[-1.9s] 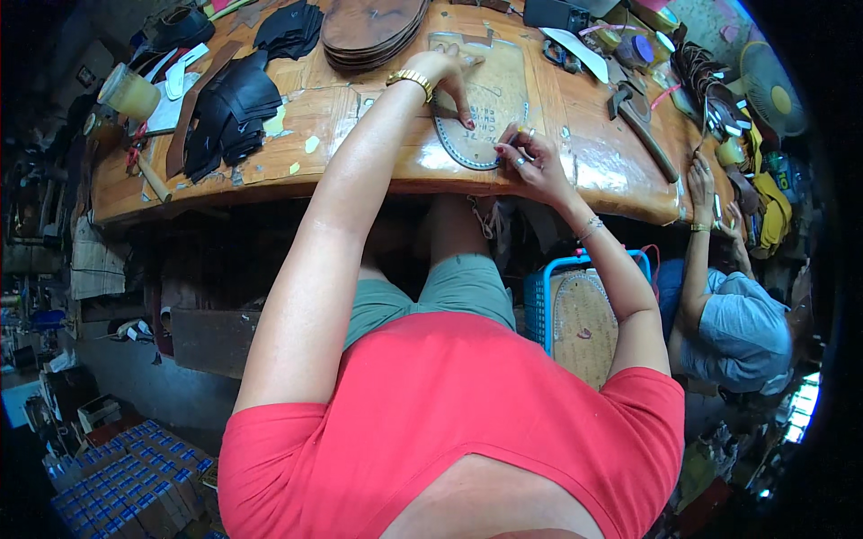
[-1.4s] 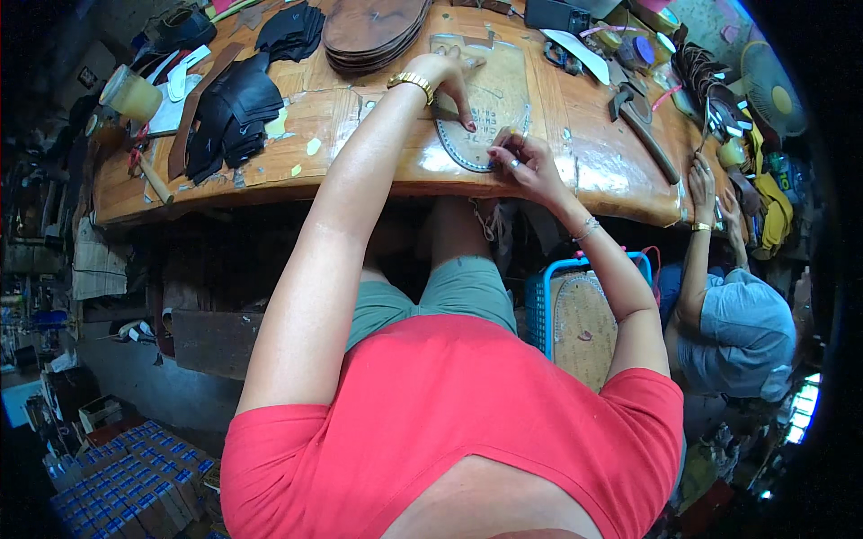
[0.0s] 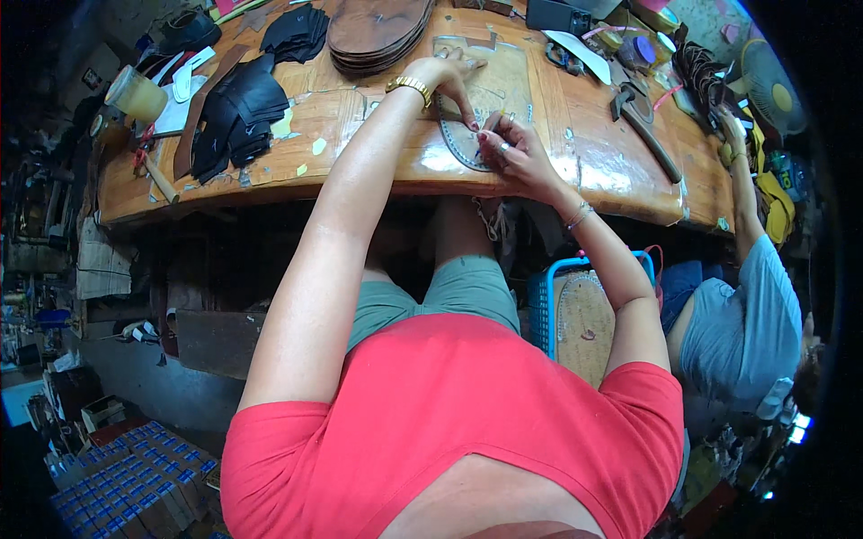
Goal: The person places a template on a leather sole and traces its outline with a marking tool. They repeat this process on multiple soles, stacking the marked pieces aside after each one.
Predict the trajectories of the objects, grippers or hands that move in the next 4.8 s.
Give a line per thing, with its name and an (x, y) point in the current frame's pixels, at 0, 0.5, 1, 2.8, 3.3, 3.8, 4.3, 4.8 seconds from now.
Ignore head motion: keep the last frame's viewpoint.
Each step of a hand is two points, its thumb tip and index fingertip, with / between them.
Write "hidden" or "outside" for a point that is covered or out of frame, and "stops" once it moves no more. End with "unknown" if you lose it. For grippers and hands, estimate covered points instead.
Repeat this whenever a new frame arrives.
slim marking pen: (502, 146) (489, 152) (481, 151) (476, 130) (467, 134) (469, 119) (464, 118) (461, 116)
left hand: (464, 125)/(482, 61) (466, 123)/(487, 62) (461, 119)/(487, 62) (452, 158)/(451, 94) (451, 157)/(451, 93) (456, 158)/(446, 81) (458, 157)/(441, 73) (455, 156)/(440, 74)
right hand: (482, 140)/(483, 146) (474, 144)/(476, 147) (466, 146)/(471, 143) (461, 120)/(462, 125) (451, 129)/(450, 122) (453, 112)/(457, 114) (447, 110)/(453, 108) (444, 111)/(450, 106)

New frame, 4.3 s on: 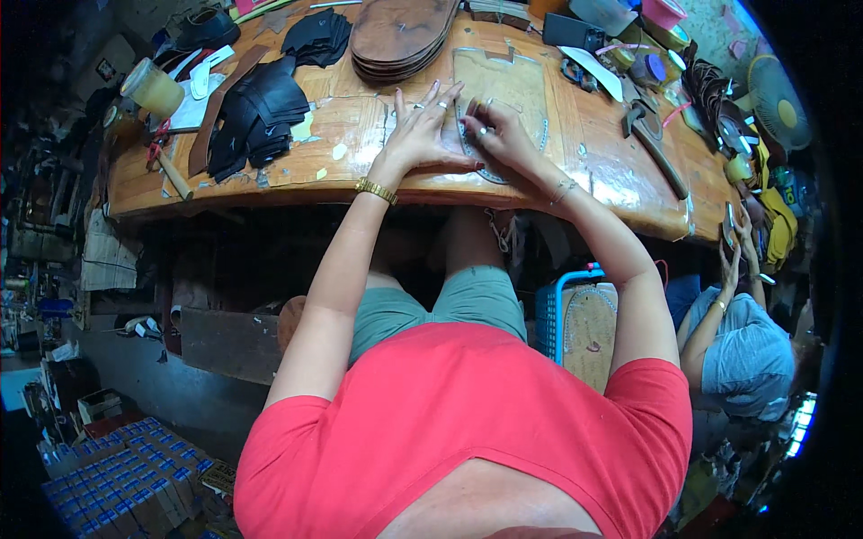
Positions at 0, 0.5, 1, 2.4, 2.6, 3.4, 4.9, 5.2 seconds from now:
pale cardboard sole template with numbers: (504, 92) (504, 92) (504, 92) (504, 92) (504, 92) (504, 92) (595, 148) (591, 147)
slim marking pen: (480, 131) (477, 128) (479, 119) (469, 110) (482, 102) (532, 73) (631, 175) (624, 174)
right hand: (464, 122)/(469, 120) (461, 123)/(466, 118) (465, 111)/(471, 110) (459, 100)/(462, 96) (469, 91)/(468, 94) (522, 66)/(513, 68) (617, 165)/(628, 155) (611, 166)/(622, 155)

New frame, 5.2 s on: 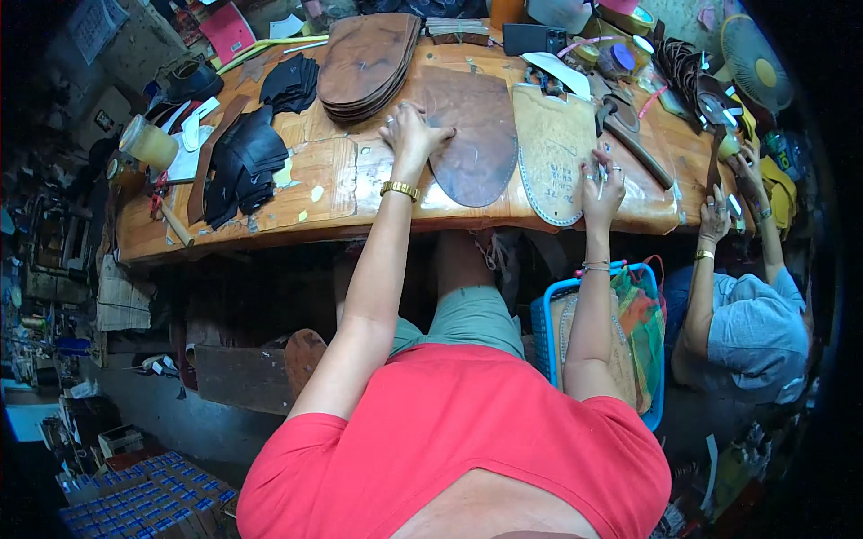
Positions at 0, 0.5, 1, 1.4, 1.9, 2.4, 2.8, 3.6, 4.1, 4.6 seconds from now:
brown leather sole piece: (471, 135) (401, 44) (370, 57) (373, 51) (366, 58) stops
brown leather sole piece: (305, 357) (305, 357) (305, 357) (305, 357) (305, 357) (317, 386) (323, 376) (309, 366) stops
left hand: (448, 134)/(418, 113) (369, 28)/(345, 9) (336, 43)/(299, 34) (388, 98)/(368, 67) (314, 166)/(290, 131) (301, 360)/(282, 347) (311, 352)/(284, 341) (300, 350)/(287, 347) (299, 351)/(289, 343) (298, 335)/(284, 324)
right hand: (587, 167)/(596, 154) (591, 168)/(599, 156) (594, 168)/(602, 159) (596, 162)/(603, 153) (596, 156)/(601, 146) (597, 149)/(601, 142) (601, 154)/(605, 147) (568, 150)/(597, 150) (564, 140)/(589, 144) (577, 140)/(589, 139)

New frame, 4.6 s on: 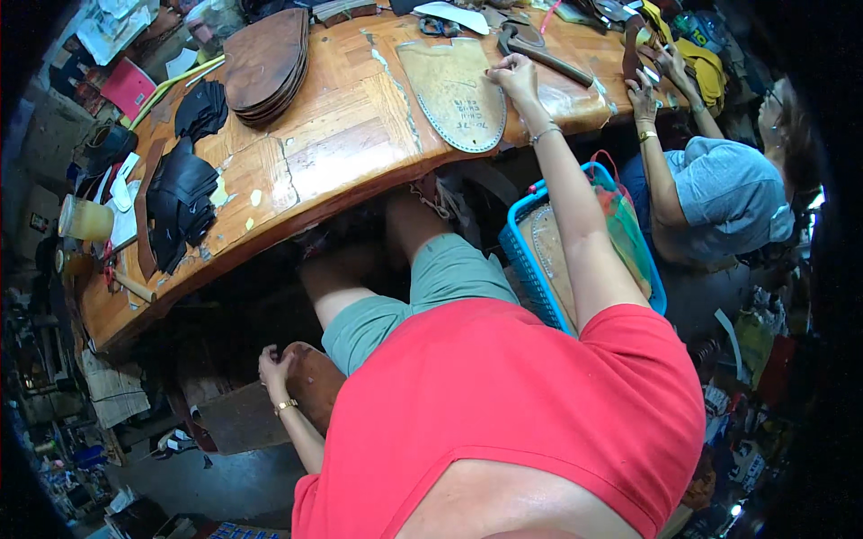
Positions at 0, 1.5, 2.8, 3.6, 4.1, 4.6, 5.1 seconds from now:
pale cardboard sole template with numbers: (454, 92) (577, 274) stops
tan cardboard sole template with red mark: (556, 263) (735, 243) (566, 266) (562, 264) (564, 268) (571, 270) (594, 195)
brown leather sole piece: (314, 383) hidden (329, 396) (324, 391) (303, 383) (333, 40) (378, 102)
slim marking pen: hidden hidden hidden (571, 223) (556, 211) (567, 208) (669, 150)
left hand: (289, 354)/(272, 349) (542, 227)/(576, 234) (323, 377)/(296, 354) (309, 367)/(279, 358) (278, 347)/(272, 346) (280, 93)/(238, 70) (370, 163)/(370, 144)
right hand: (486, 71)/(497, 67) (764, 282)/(775, 274) (564, 249)/(573, 226) (558, 242)/(563, 218) (545, 233)/(556, 215) (564, 224)/(571, 213) (652, 165)/(658, 163)

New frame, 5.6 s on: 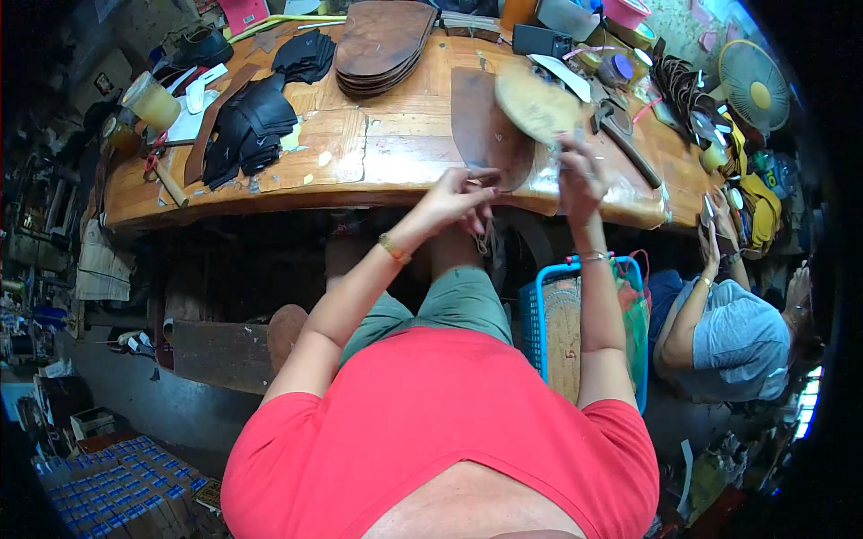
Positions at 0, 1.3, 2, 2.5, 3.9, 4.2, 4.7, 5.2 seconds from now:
tan cardboard sole template with red mark: (538, 104) (489, 134) (478, 125) (480, 122) (387, 204) (360, 213) (366, 209) (432, 161)
brown leather sole piece: (485, 132) (476, 69) stops
slim marking pen: (580, 146) (552, 144) (535, 131) (533, 130) (512, 96) (476, 86) (475, 88) (540, 78)
left hand: (496, 191)/(494, 172) (452, 123)/(445, 106) (453, 175)/(442, 121) (450, 164)/(446, 112) (350, 238)/(357, 209) (325, 249)/(325, 220) (334, 245)/(331, 214) (388, 198)/(411, 161)
right hand: (564, 154)/(561, 156) (531, 143)/(540, 140) (514, 136)/(521, 127) (512, 133)/(522, 127) (499, 85)/(491, 83) (458, 87)/(461, 94) (457, 85)/(460, 95) (535, 65)/(518, 59)

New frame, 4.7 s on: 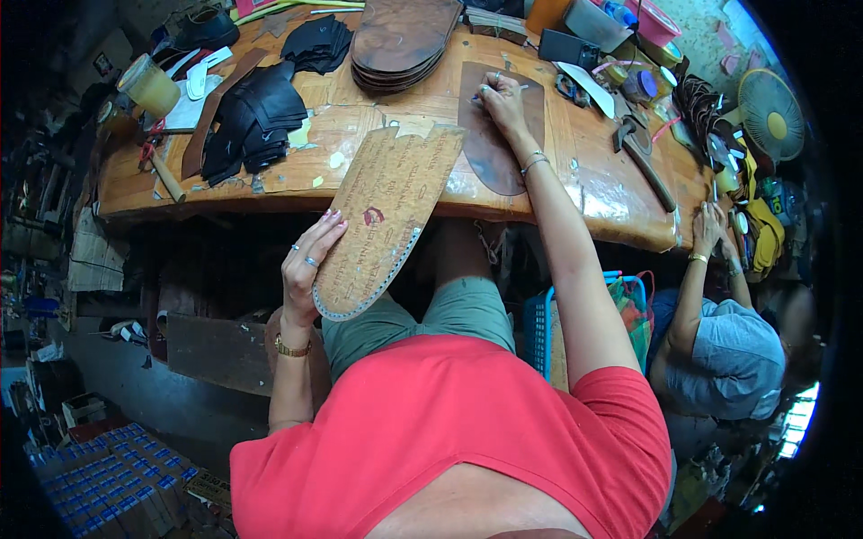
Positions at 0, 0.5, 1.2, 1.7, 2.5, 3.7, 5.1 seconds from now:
tan cardboard sole template with red mark: (382, 220) (455, 172) (502, 128) stops
slim marking pen: (499, 92) (567, 88) (565, 158) (566, 152) (567, 169) stops
left hand: (345, 256)/(343, 223) (405, 208)/(433, 171) (474, 191)/(481, 125) (492, 190)/(482, 127) (494, 192)/(482, 120) unknown
right hand: (480, 87)/(482, 97) (564, 74)/(546, 66) (531, 159)/(545, 138) (538, 156)/(548, 134) (534, 174)/(548, 150) (534, 175)/(546, 153) (529, 182)/(545, 155)

